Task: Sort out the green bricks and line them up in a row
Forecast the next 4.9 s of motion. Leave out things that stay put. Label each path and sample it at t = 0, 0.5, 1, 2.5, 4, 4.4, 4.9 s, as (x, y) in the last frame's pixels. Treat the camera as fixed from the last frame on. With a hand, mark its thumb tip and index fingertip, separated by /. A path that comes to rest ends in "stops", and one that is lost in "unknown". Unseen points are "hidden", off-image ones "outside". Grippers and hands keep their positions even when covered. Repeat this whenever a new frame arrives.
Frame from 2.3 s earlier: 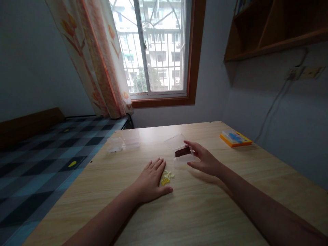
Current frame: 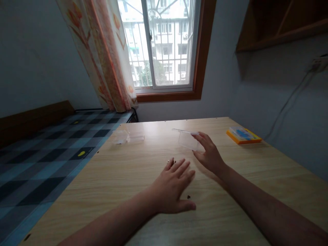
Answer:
clear plastic box (brown bricks' case): (188, 139) (191, 137) (181, 140) (139, 129) stops
clear plastic box (blue bricks' case): (240, 132) (240, 132) (240, 132) (240, 132) (189, 141) (174, 162) (171, 163)
empty clear plastic box: (129, 137) (129, 137) (129, 137) (121, 134) stops
left hand: (195, 205)/(194, 172) (184, 166)/(183, 169) (175, 151)/(178, 144) (120, 145)/(122, 146) (162, 158)/(165, 148) (168, 171)/(175, 159) (166, 161)/(170, 156)
right hand: (197, 149)/(191, 135) (195, 146)/(196, 132) (188, 153)/(189, 140) (194, 145)/(187, 142) (192, 150)/(197, 128) (176, 176)/(179, 140) (177, 179)/(180, 139)

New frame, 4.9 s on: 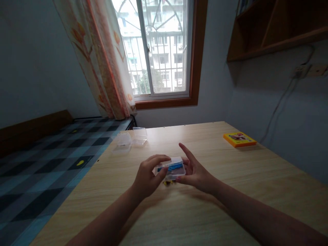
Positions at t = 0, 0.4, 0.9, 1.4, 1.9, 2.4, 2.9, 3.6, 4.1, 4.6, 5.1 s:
clear plastic box (blue bricks' case): (172, 168) (167, 176) (186, 149) (180, 158) (168, 160) (171, 160) (179, 153) (149, 144) (139, 148) (138, 142) (140, 142)
orange hinged plastic case: (239, 139) (239, 139) (239, 139) (239, 139) (239, 139) (239, 139) (239, 139) (239, 139) (239, 139) (239, 139) (232, 138)
left hand: (167, 166)/(170, 161) (156, 150)/(160, 155) (171, 180)/(166, 159) (177, 185)/(168, 161) (178, 182)/(172, 163) (177, 182)/(171, 160) (176, 182)/(170, 160) (151, 158)/(152, 160) (141, 160)/(141, 164) (143, 150)/(143, 151) (152, 150)/(153, 144)
right hand: (178, 183)/(179, 144) (179, 194)/(171, 157) (191, 162)/(190, 138) (191, 167)/(179, 148) (192, 165)/(171, 161) (195, 162)/(175, 160) (197, 158)/(181, 149) (186, 163)/(183, 146) (201, 146)/(197, 141) (230, 135)/(228, 126) (235, 144)/(232, 137)

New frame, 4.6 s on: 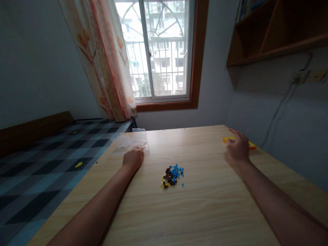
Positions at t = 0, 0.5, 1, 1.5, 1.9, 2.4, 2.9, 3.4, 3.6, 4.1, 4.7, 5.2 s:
orange hinged plastic case: (239, 143) (232, 143) (207, 145) (199, 143) (183, 153) (181, 154) (173, 151) (179, 155) (185, 151) (191, 153) (190, 148) (182, 149)
left hand: (143, 152)/(142, 154) (151, 153)/(152, 147) (154, 155)/(156, 150) (159, 154)/(163, 150) (179, 160)/(182, 148) (176, 145)/(176, 144) (167, 138)/(170, 140) (169, 142)/(173, 145) (169, 144)/(174, 149) (173, 149)/(177, 151) (181, 184)/(172, 161) (185, 188)/(174, 163)
right hand: (230, 139)/(228, 130) (235, 148)/(232, 141) (206, 151)/(212, 140) (202, 152)/(206, 137) (192, 164)/(192, 138) (191, 166)/(196, 136) (187, 177)/(187, 139) (188, 156)/(186, 142) (196, 157)/(193, 139) (199, 154)/(195, 142) (199, 146)/(194, 141) (193, 143)/(187, 140)

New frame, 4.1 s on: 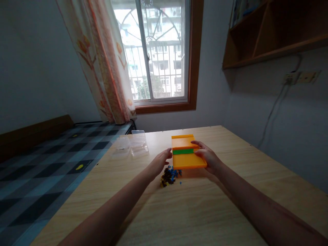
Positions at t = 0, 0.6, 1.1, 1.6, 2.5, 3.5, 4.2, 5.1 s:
orange hinged plastic case: (187, 152) (188, 148) (181, 148) (170, 147) (157, 154) (176, 149) (168, 149) (159, 141)
left hand: (171, 149)/(175, 151) (179, 183)/(170, 161) (183, 186)/(173, 163) (182, 185)/(173, 164) (182, 183)/(175, 167) (156, 157)/(157, 154) (158, 164)/(161, 156) (162, 163)/(164, 158)
right hand: (196, 153)/(192, 143) (196, 146)/(192, 142) (189, 144)/(184, 141) (180, 150)/(173, 143) (176, 161)/(164, 157) (183, 144)/(180, 140) (175, 144)/(173, 142) (165, 137)/(166, 136)

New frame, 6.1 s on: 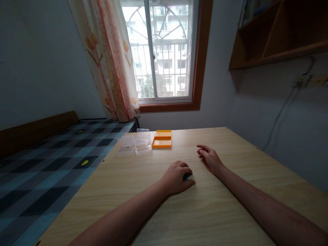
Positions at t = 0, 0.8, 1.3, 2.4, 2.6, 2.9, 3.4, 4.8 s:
pile of small colored bricks: (187, 176) (183, 172) (182, 172) (186, 169) (184, 168) (183, 168) (178, 173) (125, 179)
left hand: (194, 183)/(193, 177) (183, 175)/(187, 176) (186, 175)/(186, 163) (181, 171)/(184, 173) (184, 171)/(185, 171) (185, 166)/(186, 167) (166, 151)/(172, 152) (79, 162)/(93, 159)
right hand: (199, 151)/(196, 147) (196, 171)/(191, 170) (189, 167)/(190, 170) (191, 172)/(183, 161) (190, 172)/(183, 161) (188, 171)/(182, 160) (185, 179)/(181, 160) (115, 189)/(115, 171)

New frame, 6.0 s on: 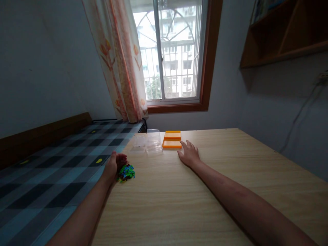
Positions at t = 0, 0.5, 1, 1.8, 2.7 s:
left hand: (115, 150)/(125, 157) (120, 150)/(128, 158) (142, 161)/(144, 158) (161, 164)/(158, 157) (163, 155)/(156, 150)
right hand: (179, 151)/(181, 141) (180, 147)/(179, 146) (182, 148)/(180, 148) stops

